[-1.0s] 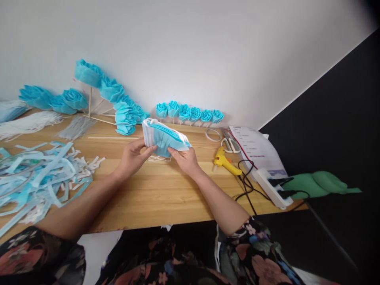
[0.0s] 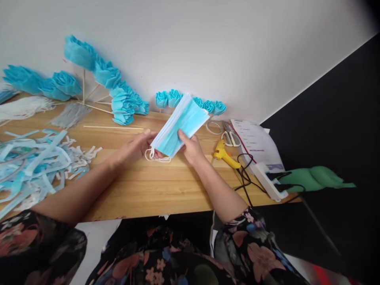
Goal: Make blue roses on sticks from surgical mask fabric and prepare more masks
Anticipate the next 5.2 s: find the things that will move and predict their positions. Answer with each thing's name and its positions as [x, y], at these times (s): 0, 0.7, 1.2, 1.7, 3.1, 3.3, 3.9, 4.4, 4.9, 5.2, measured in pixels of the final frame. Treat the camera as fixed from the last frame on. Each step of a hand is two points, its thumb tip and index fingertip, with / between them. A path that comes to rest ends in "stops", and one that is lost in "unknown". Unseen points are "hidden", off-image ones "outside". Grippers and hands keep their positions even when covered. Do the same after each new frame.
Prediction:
stack of blue surgical masks: [180, 126] [191, 125] [172, 132] [165, 130] [161, 146] [159, 133] [156, 131] [162, 138] [160, 133] [162, 131]
left hand: [152, 131]/[165, 144] [163, 151]/[175, 152] [155, 136]/[166, 136] [160, 140]/[157, 137] [155, 146]/[154, 147] [152, 137]/[150, 138] [157, 139]/[154, 141] [158, 144]/[157, 144] [153, 138]/[152, 134] [147, 129]/[146, 139]
right hand: [177, 130]/[174, 131] [188, 123]/[185, 126] [172, 137]/[169, 137] unknown

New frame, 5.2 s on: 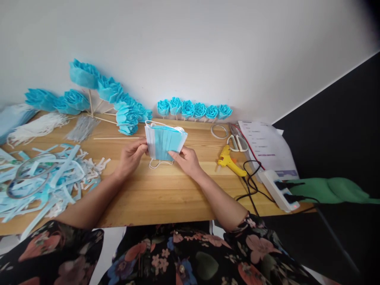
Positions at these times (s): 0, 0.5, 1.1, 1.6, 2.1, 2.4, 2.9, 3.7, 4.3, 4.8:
stack of blue surgical masks: [164, 142] [165, 144] [172, 140] [187, 134] [182, 136] [177, 141] [163, 146] [163, 146] [157, 144] [154, 142]
left hand: [148, 144]/[149, 151] [151, 146]/[150, 154] [164, 160]/[165, 151] [152, 146]/[156, 134] [158, 151]/[164, 153] [160, 160]/[162, 145] [158, 153]/[154, 151] [158, 153]/[154, 154] [153, 153]/[151, 153] [152, 153]/[151, 151]
right hand: [168, 152]/[170, 157] [168, 152]/[176, 159] [171, 149]/[177, 160] [188, 135]/[187, 136] [180, 141]/[179, 146] [173, 152]/[173, 158] [168, 154]/[180, 165] [167, 154]/[170, 161] [165, 153]/[170, 161] [165, 152]/[166, 160]

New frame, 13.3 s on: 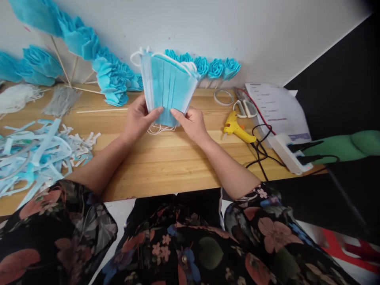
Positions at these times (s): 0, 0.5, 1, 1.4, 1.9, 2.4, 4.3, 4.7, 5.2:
stack of blue surgical masks: [168, 89] [170, 93] [168, 92] [185, 86] [192, 89] [189, 89] [174, 110] [174, 109] [173, 107]
white-handled scissors: [243, 105] [243, 105] [243, 105] [243, 105] [243, 105] [243, 105] [263, 91] [224, 116] [180, 123]
right hand: [170, 109]/[182, 121] [170, 109]/[181, 122] [169, 112]/[176, 122] [180, 100]/[179, 105] [189, 97]/[189, 99] [185, 98]/[185, 102] [266, 82]/[257, 90] [224, 113]/[207, 109] [180, 117]/[167, 123]

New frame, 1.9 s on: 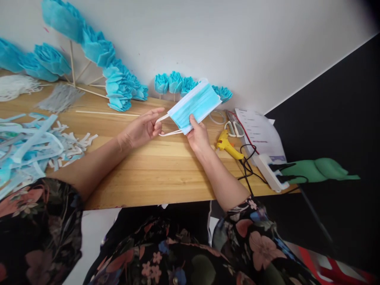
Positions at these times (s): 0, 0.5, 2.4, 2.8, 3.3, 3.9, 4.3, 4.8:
stack of blue surgical masks: [194, 106] [191, 106] [175, 121] [175, 121] [174, 118] [170, 118] [169, 113] [168, 115]
white-handled scissors: [233, 125] [233, 125] [251, 117] [220, 133] [182, 135] [169, 134] [164, 123] [164, 126]
left hand: [161, 114]/[165, 110] [167, 117]/[163, 127] [159, 115]/[159, 122] [159, 113]/[159, 120] [153, 112]/[154, 119] [148, 107]/[148, 119] [147, 105]/[147, 118] [139, 100]/[142, 111]
right hand: [190, 112]/[188, 114] [186, 113]/[185, 116] [253, 110]/[246, 115] [222, 131]/[206, 125] [184, 129]/[169, 133] [165, 122]/[156, 134] [161, 112]/[151, 122] [162, 114]/[151, 128]

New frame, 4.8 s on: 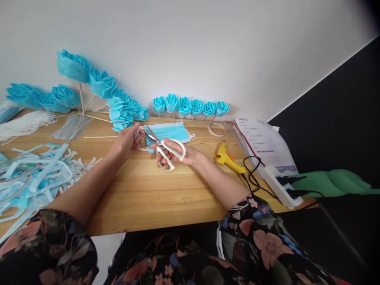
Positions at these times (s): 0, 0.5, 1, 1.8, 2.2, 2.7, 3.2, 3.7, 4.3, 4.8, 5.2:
stack of blue surgical masks: [167, 134] [172, 133] [170, 134] [168, 134] [167, 133] [170, 138] [171, 141] [171, 143] [167, 145] stops
white-handled scissors: [163, 146] [162, 139] [162, 140] [162, 142] [164, 140] [163, 142] [165, 140] stops
left hand: [140, 123]/[142, 133] [148, 126]/[146, 138] [149, 125]/[150, 134] [152, 129]/[150, 135] [150, 129]/[151, 134] [155, 132]/[153, 139] [155, 135]/[156, 141] [155, 135]/[155, 141] [155, 137]/[154, 142] stops
right hand: [161, 136]/[151, 149] [159, 128]/[150, 137] [159, 131]/[151, 138] [153, 142]/[150, 139] [160, 135]/[153, 139] [161, 136]/[153, 140] [162, 133]/[154, 140] [163, 135]/[155, 141] [164, 132]/[154, 140] [165, 135]/[155, 141] [164, 132]/[154, 140]

